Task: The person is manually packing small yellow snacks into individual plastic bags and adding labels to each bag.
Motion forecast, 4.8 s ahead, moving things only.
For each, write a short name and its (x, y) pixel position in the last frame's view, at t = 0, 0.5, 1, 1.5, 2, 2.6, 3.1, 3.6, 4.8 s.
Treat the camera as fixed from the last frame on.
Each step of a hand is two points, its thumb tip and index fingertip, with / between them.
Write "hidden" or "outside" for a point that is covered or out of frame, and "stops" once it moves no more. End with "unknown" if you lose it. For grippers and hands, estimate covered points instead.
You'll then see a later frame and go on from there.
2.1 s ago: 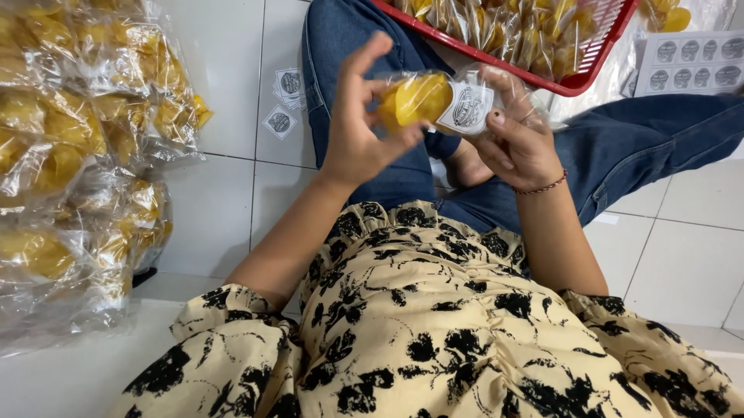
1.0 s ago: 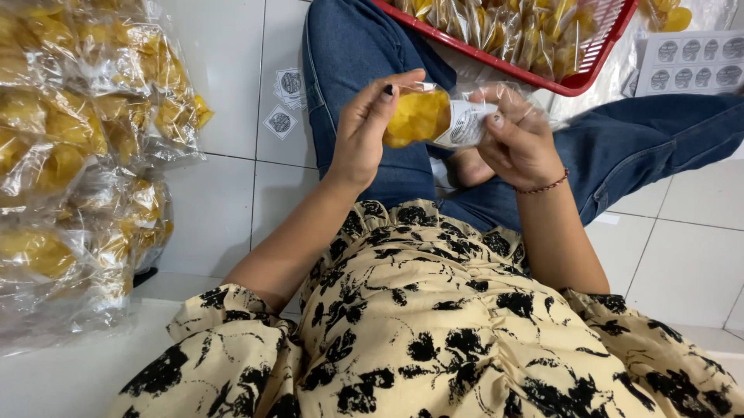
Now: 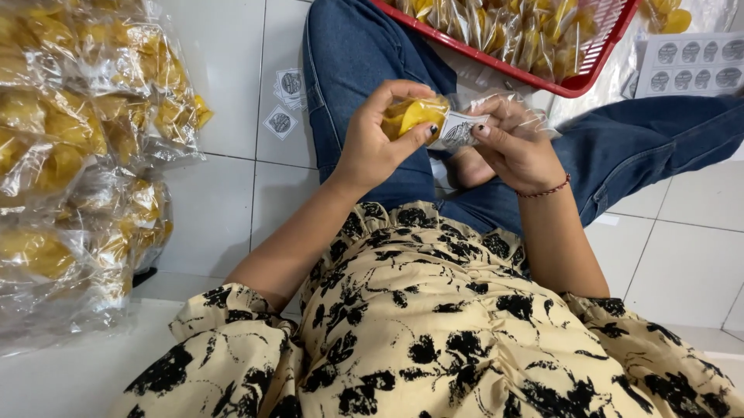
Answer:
labeled clear bag of yellow chips: (450, 122) (453, 122) (453, 123) (456, 118) (464, 99) (475, 109) (471, 116) (469, 106) (472, 177)
left hand: (435, 126)/(430, 92) (434, 128)/(434, 98) (435, 134)/(437, 99) (408, 100)/(430, 81) (392, 67)/(435, 45) (418, 84)/(446, 50) (414, 89)/(436, 53) (396, 73)/(424, 49) (439, 113)/(457, 125)
right hand: (470, 122)/(468, 109) (471, 115)/(469, 107) (483, 127)/(480, 108) (481, 130)/(482, 99) (490, 96)/(503, 74) (499, 113)/(516, 83) (489, 125)/(503, 95) (483, 110)/(501, 93) (499, 178)/(491, 171)

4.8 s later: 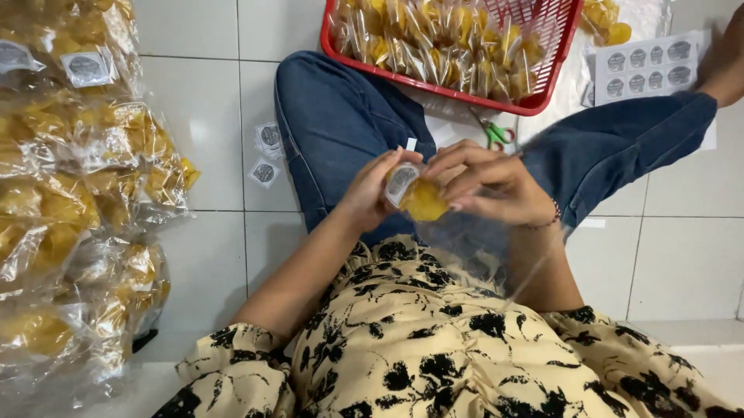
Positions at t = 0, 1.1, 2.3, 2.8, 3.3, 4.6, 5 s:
labeled clear bag of yellow chips: (432, 203) (457, 96) hidden hidden hidden hidden hidden
clear bag of yellow chips: hidden hidden hidden hidden hidden outside (464, 98)
red plastic basket: (453, 46) (453, 46) outside outside outside (475, 54) (475, 54)
left hand: (398, 147)/(417, 154) (427, 74)/(442, 46) outside unknown
right hand: (450, 204)/(442, 198) (471, 105)/(478, 71) (622, 66)/(621, 60) (612, 56)/(613, 44) outside outside (545, 84)/(551, 75)

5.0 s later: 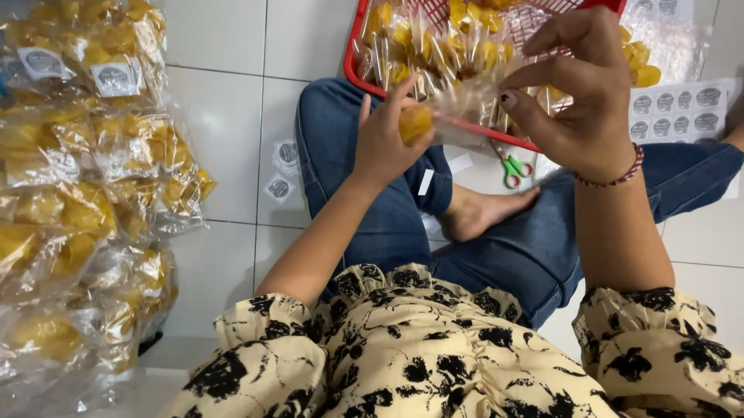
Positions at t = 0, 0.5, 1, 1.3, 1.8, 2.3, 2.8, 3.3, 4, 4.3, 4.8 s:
clear bag of yellow chips: (448, 110) (432, 143) (408, 163) (401, 168) (386, 147) (410, 177) (406, 184) (401, 188) (396, 179) (398, 162) (411, 170)
white paper label with round logo: (279, 188) (279, 188) (279, 188) (279, 188) (279, 188) (279, 188) (278, 188) (322, 154) (395, 155) (402, 155) (490, 146)
left hand: (434, 134)/(413, 78) (394, 159)/(380, 127) (390, 166)/(365, 138) (391, 178)/(372, 142) (382, 175)/(352, 146) (331, 182)/(319, 150) (280, 197)/(266, 187) (311, 171)/(314, 152) (395, 218)/(376, 161) (390, 196)/(371, 155) (382, 194)/(365, 158)
right hand: (505, 97)/(509, 91) (530, 125)/(534, 128) (447, 147)/(433, 165) (425, 187)/(407, 175) (422, 172)/(449, 127) (381, 192)/(389, 171) (376, 206)/(383, 190) (381, 214)/(379, 188) (386, 200)/(386, 175) (421, 169)/(395, 171) (491, 153)/(502, 142)

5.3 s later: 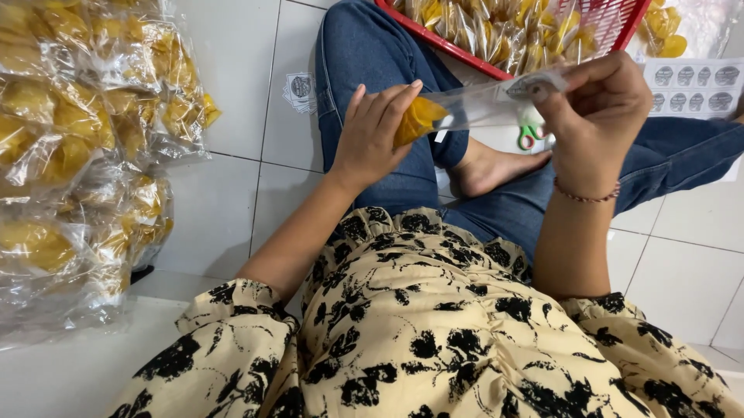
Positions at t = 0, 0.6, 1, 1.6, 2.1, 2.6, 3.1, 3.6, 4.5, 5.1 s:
clear bag of yellow chips: (459, 110) (456, 111) (457, 109) (453, 117) (441, 105) (444, 103) (443, 109) (446, 108) (462, 109) (471, 118)
white paper label with round logo: (535, 86) (499, 120) (490, 110) (453, 127) (466, 107) (479, 103) (471, 109) (463, 113) (459, 115) (431, 112)
left hand: (414, 137)/(416, 86) (401, 132)/(410, 81) (402, 126)/(408, 78) (395, 122)/(412, 83) (405, 124)/(363, 63) (411, 122)/(400, 75) (420, 123)/(404, 77) (420, 119)/(408, 81) (412, 108)/(419, 69) (391, 97)/(405, 84)
right hand: (537, 91)/(570, 89) (526, 128)/(529, 108) (548, 108)/(523, 114) (479, 143)/(468, 118) (489, 116)/(489, 99) (494, 116)/(492, 102) (490, 114)/(488, 106) (487, 115)/(487, 101) (492, 118)/(510, 86) (584, 121)/(605, 81)

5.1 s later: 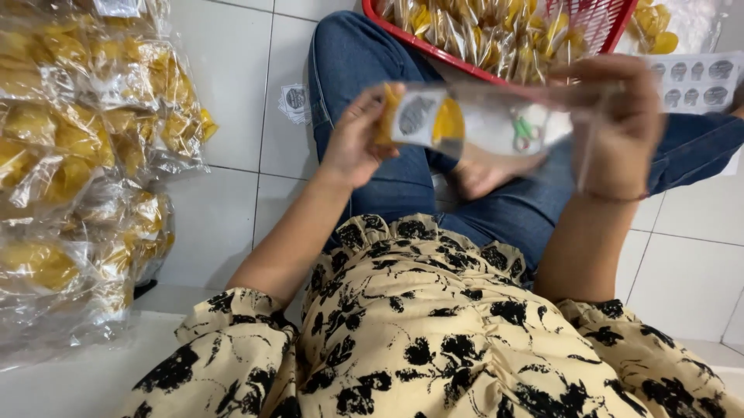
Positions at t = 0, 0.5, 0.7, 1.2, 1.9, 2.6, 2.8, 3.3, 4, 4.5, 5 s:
clear bag of yellow chips: (459, 120) (482, 124) (468, 142) (477, 133) (526, 47) outside outside outside outside outside outside
red plastic basket: (502, 35) (502, 35) (502, 35) (502, 35) (502, 35) outside outside outside outside outside outside
left hand: (382, 102)/(395, 88) (447, 144)/(439, 65) (465, 114)/(472, 102) (470, 105)/(502, 111) (491, 95)/(515, 23) outside outside outside outside outside outside
right hand: (569, 119)/(588, 79) (495, 121)/(496, 110) (505, 116)/(500, 103) (492, 131)/(488, 111) (534, 81)/(529, 20) outside outside outside outside outside outside

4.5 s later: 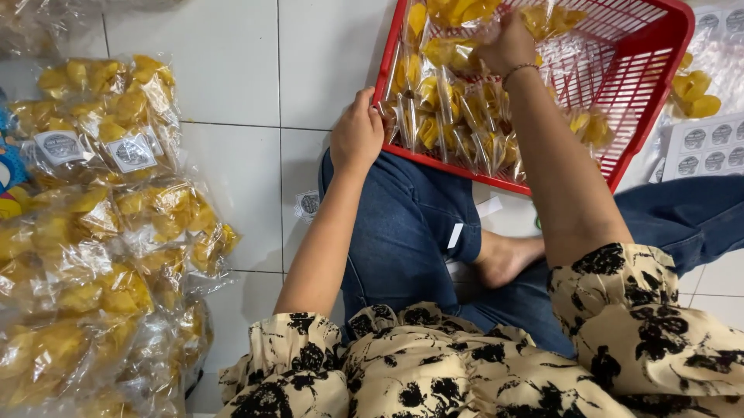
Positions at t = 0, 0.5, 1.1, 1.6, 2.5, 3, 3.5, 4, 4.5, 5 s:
clear bag of yellow chips: (448, 50) (441, 34) (438, 49) (436, 50) (429, 56) (429, 56) (429, 56) (429, 56) hidden hidden
clear bag of yellow chips: (552, 20) (552, 20) (552, 20) (552, 20) (535, 20) (528, 23) (562, 129) (460, 231) (421, 259) (407, 264)
red plastic basket: (529, 84) (526, 86) (529, 85) (532, 84) (525, 84) (517, 77) (497, 102) stops
left hand: (370, 112)/(369, 92) (369, 113)/(368, 93) (368, 112)/(368, 92) (369, 111)/(369, 91) (367, 109)/(367, 88) (364, 110)/(364, 91) (444, 146)/(412, 99) (442, 199)/(432, 158) (416, 230)/(404, 196) (405, 241)/(387, 206)
right hand: (480, 48)/(498, 25) (459, 33)/outside (455, 70)/(450, 25) (447, 63)/(453, 19) (547, 33)/(553, 33) (557, 13)/(557, 13) (560, 52)/(547, 63) (483, 177)/(491, 168) (477, 214)/(467, 200) (493, 227)/(496, 222)

